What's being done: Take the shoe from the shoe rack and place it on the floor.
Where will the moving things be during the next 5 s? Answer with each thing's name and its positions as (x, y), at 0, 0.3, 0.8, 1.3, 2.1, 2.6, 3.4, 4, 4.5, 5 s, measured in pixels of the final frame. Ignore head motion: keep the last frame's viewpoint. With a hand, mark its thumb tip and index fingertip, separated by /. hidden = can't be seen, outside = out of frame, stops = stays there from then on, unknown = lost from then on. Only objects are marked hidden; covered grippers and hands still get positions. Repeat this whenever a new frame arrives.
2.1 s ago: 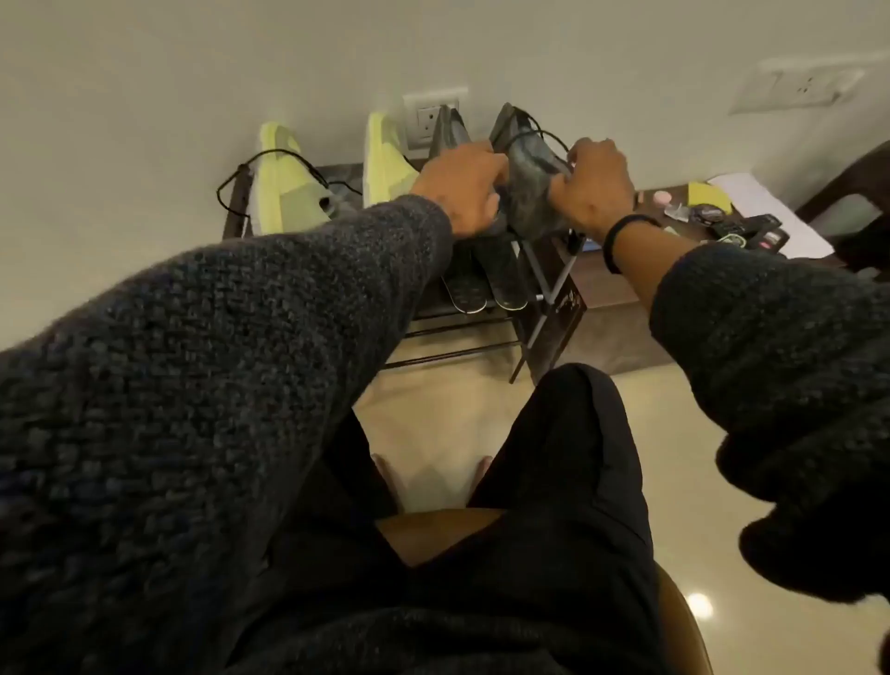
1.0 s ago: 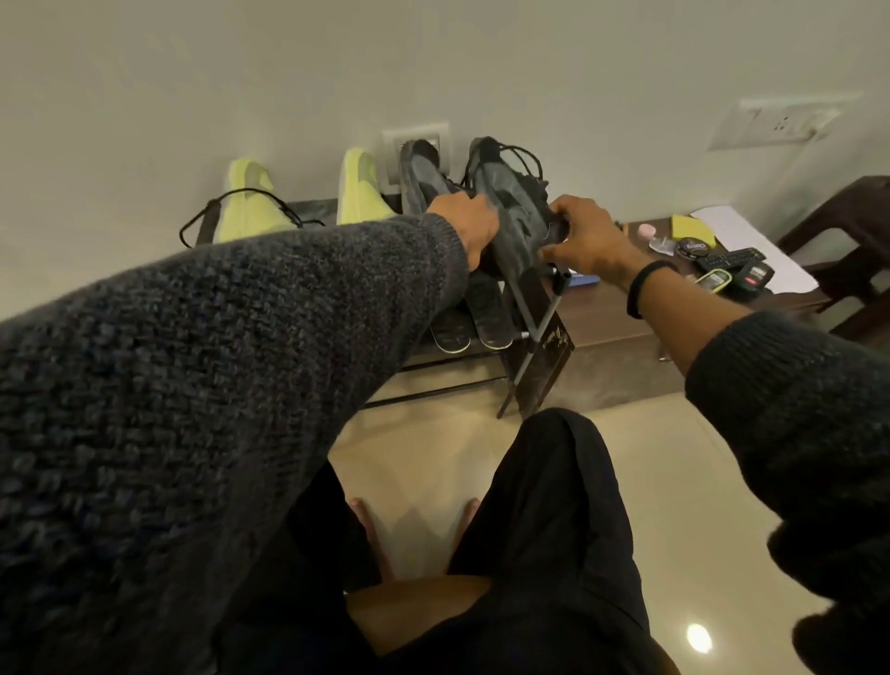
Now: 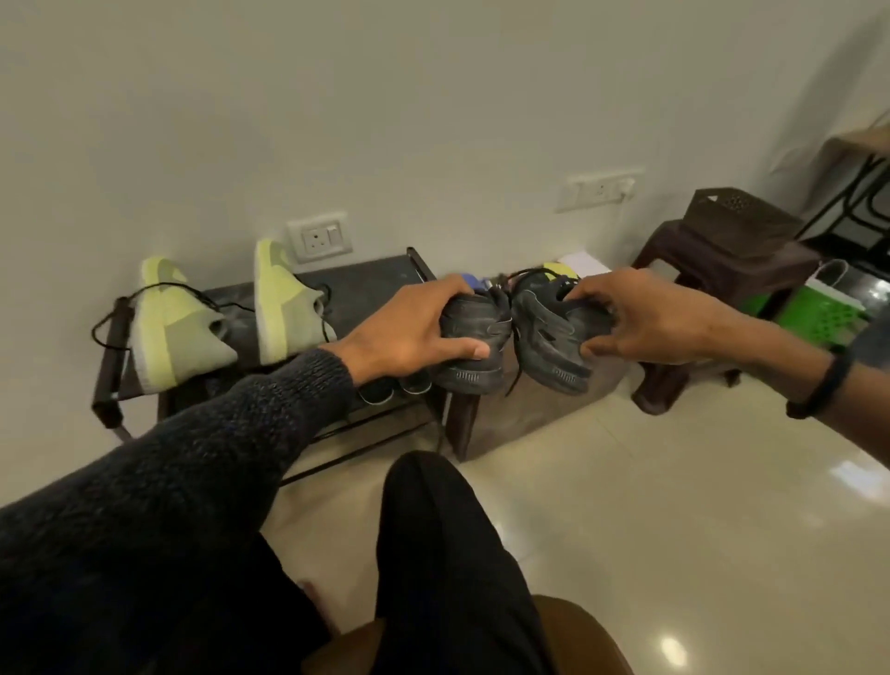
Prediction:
dark grey sneaker: (473, 338) (503, 416) (484, 480) (472, 484) (466, 485) (450, 500) stops
dark grey sneaker: (556, 331) (563, 417) (530, 474) (512, 477) (505, 484) (488, 475) stops
yellow and grey sneaker: (177, 328) (177, 328) (177, 328) (177, 328) (177, 328) (177, 328) (177, 328) (154, 296) (104, 287) outside
yellow and grey sneaker: (286, 306) (286, 306) (286, 306) (286, 306) (286, 306) (286, 306) (282, 301) (279, 303) (211, 277) outside
left hand: (486, 348)/(473, 310) (520, 425)/(507, 392) (504, 485)/(495, 473) (491, 498)/(489, 494) (491, 495)/(490, 485) (396, 436)/(395, 426) (262, 349)/(249, 337) (208, 370)/(221, 341) (163, 360)/(135, 343) outside
right hand: (584, 351)/(567, 311) (580, 429)/(565, 399) (552, 482)/(530, 462) (520, 515)/(505, 489) (495, 501)/(497, 509) (396, 436)/(398, 434) (290, 334)/(313, 313) (295, 340)/(302, 318) (241, 332)/(235, 288) (54, 439)/outside

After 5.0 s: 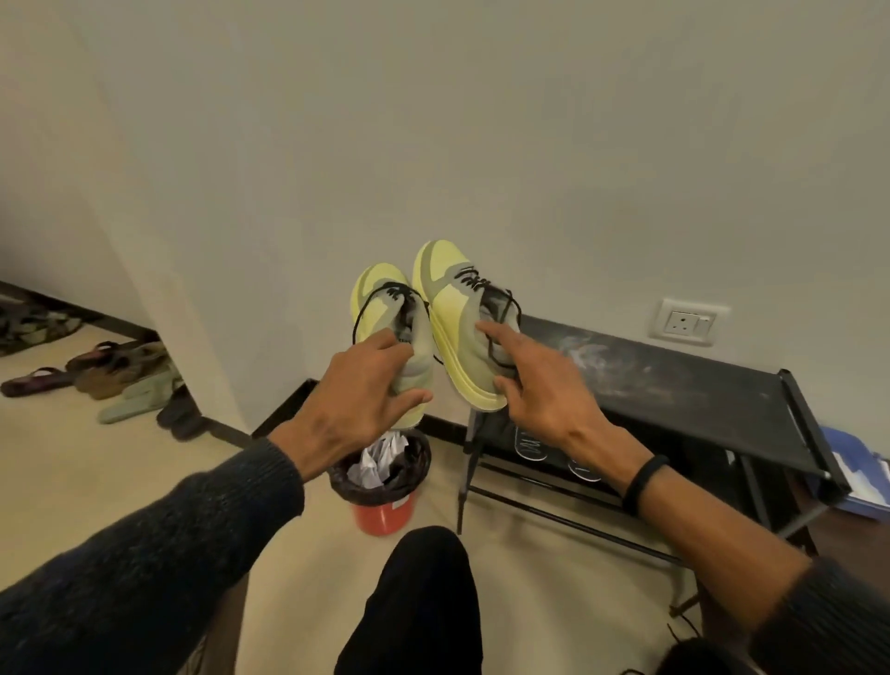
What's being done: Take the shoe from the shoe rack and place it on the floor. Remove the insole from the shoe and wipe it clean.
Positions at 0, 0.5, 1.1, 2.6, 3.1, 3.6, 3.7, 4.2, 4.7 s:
yellow and grey sneaker: (392, 334) (452, 513) (515, 590) (423, 540) (404, 555) (386, 571) stops
yellow and grey sneaker: (466, 323) (507, 486) (577, 603) (464, 570) (433, 554) (445, 570) stops
left hand: (435, 394)/(408, 380) (511, 543)/(484, 522) (532, 608)/(529, 600) (425, 546)/(436, 544) unknown
right hand: (498, 382)/(481, 323) (555, 533)/(519, 508) (582, 606)/(559, 584) (460, 554)/(441, 550) (441, 569)/(437, 565) (497, 534)/(476, 532) (503, 518)/(485, 514) (669, 510)/(670, 520) (723, 520)/(720, 519)

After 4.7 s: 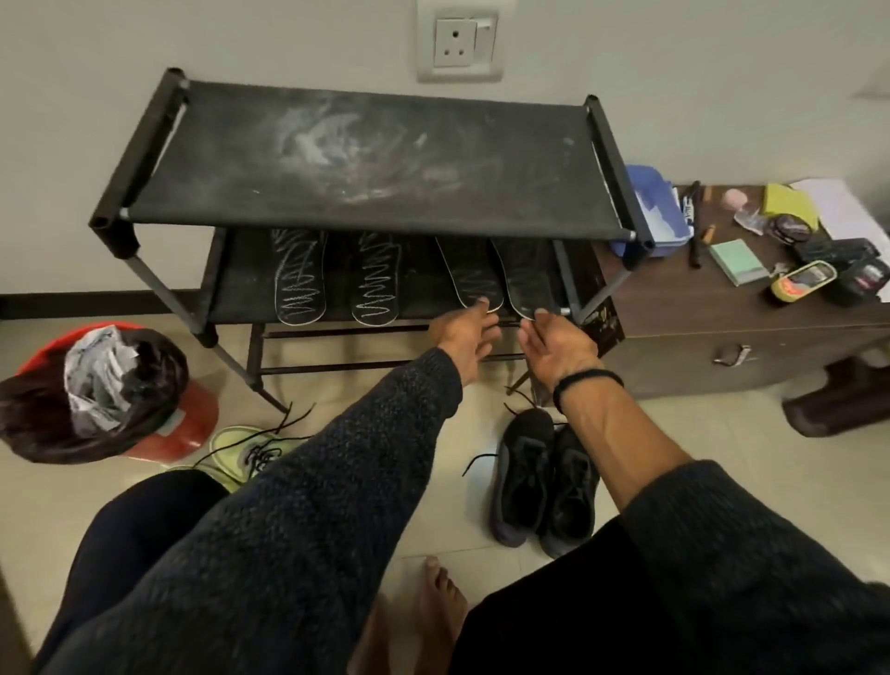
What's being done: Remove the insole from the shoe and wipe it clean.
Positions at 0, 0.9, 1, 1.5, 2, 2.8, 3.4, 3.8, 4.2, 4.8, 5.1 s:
black insole with faint scribbles: (473, 273) (418, 404) (420, 381) (429, 442) (412, 453) (436, 433) (437, 444) stops
black insole with faint scribbles: (526, 277) outside outside (632, 662) (484, 479) (477, 436) (458, 488) stops
black insole with white zigzags: (299, 276) (299, 276) (299, 276) (299, 276) (299, 276) (299, 276) (299, 276) (299, 276) (311, 279) (293, 423) (270, 519)
black insole with white zigzags: (377, 278) (377, 278) (377, 278) (377, 278) (377, 278) (377, 278) (377, 278) (377, 278) (373, 280) (425, 395) (433, 485)
left hand: (490, 302)/(492, 310) outside outside outside (406, 552)/(409, 563) (430, 483)/(428, 488) (379, 392)/(383, 386) (283, 312)/(295, 310) (312, 317)/(317, 321) (289, 522)/(298, 507) outside
right hand: (532, 317)/(530, 315) outside outside outside/(513, 646) (455, 558)/(455, 537) (467, 500)/(469, 495) (455, 421)/(452, 422) (366, 316)/(375, 320) (365, 315)/(370, 320) (447, 519)/(444, 495) outside/(449, 674)

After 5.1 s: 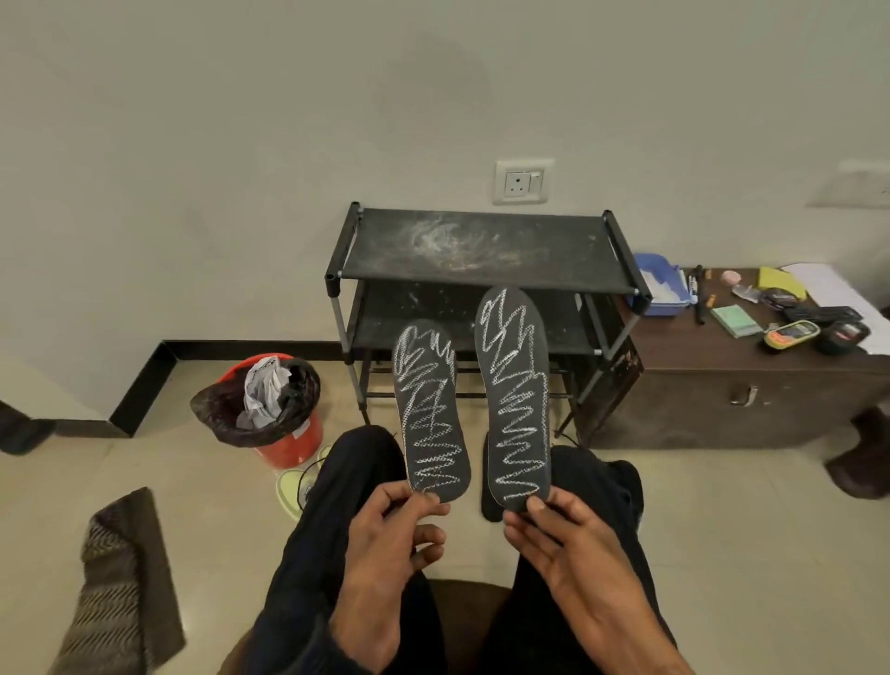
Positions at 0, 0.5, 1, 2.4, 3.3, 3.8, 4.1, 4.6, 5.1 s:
black insole with white zigzags: (430, 409) (425, 349) (443, 452) (433, 431) hidden hidden hidden hidden hidden
black insole with white zigzags: (515, 397) (542, 357) (502, 458) (468, 459) (467, 486) stops
blue plastic tub: (659, 284) (659, 284) (659, 284) (659, 284) (659, 284) (659, 284) (657, 286) (657, 302) (659, 308)
left hand: (438, 496)/(435, 493) (442, 506)/(433, 487) (456, 496)/(457, 500) (453, 445)/(457, 446) (617, 331)/(621, 337) (635, 315)/(640, 317) (623, 328)/(631, 328) (637, 332)/(642, 335) (626, 331)/(629, 334)
right hand: (530, 505)/(525, 490) (539, 500)/(533, 479) (521, 489)/(514, 489) (480, 467)/(472, 467) (627, 349)/(627, 347) (642, 319)/(650, 293) (646, 323)/(650, 309) (646, 321)/(653, 319) (692, 272)/(688, 282)

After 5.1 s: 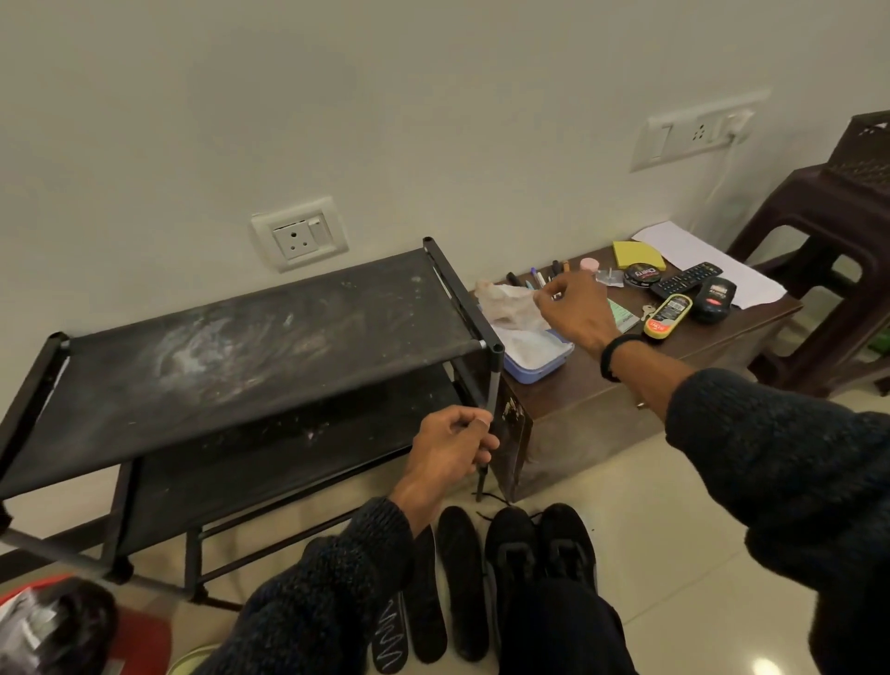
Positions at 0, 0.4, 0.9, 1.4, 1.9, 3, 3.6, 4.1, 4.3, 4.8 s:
stained white wipe: (510, 306) (549, 252) (395, 462) outside outside outside outside outside outside outside
left hand: (486, 412)/(492, 411) (464, 410)/(473, 408) (262, 630)/(339, 592) outside outside outside outside outside outside outside
right hand: (542, 294)/(542, 306) (561, 219)/(569, 233) (417, 423)/(419, 447) outside outside outside (417, 651)/(416, 643) (436, 635)/(436, 624) (441, 632)/(443, 618) (418, 641)/(416, 632)

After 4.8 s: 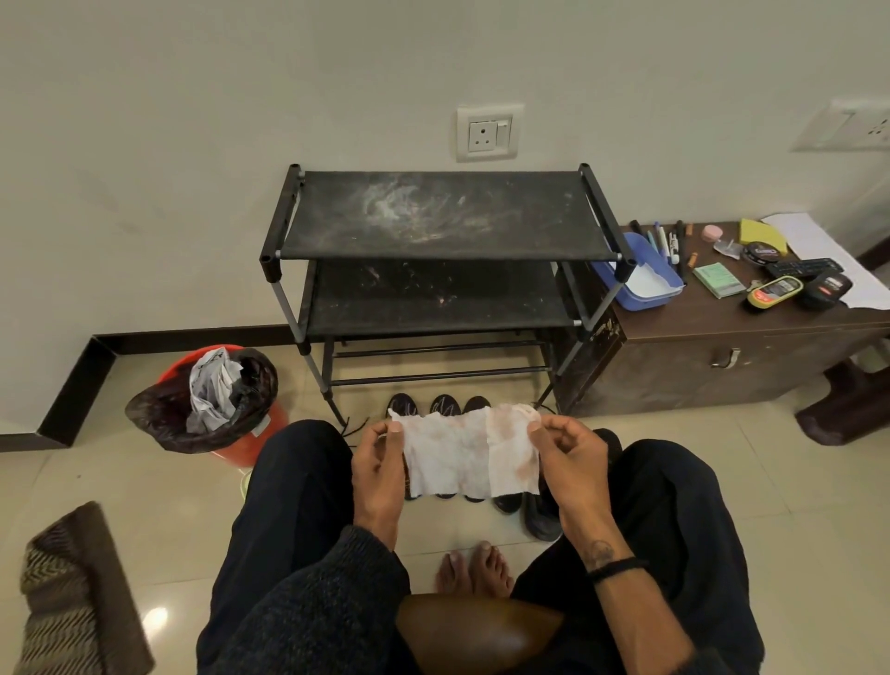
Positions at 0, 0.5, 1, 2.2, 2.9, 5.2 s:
black insole with white zigzags: (445, 418) (445, 418) (445, 418) (445, 418) (445, 418) (465, 415)
stained white wipe: (464, 451) (463, 463) (460, 455) (446, 442) (467, 464) (510, 366)
left hand: (392, 423)/(403, 422) (447, 437)/(462, 437) (439, 442)/(450, 426) (437, 441)/(446, 442) (456, 454)/(456, 440) (471, 437)/(464, 443)
right hand: (535, 422)/(534, 417) (456, 451)/(446, 441) (488, 427)/(472, 437) (445, 464)/(441, 449) (476, 471)/(472, 451) (507, 364)/(511, 348)

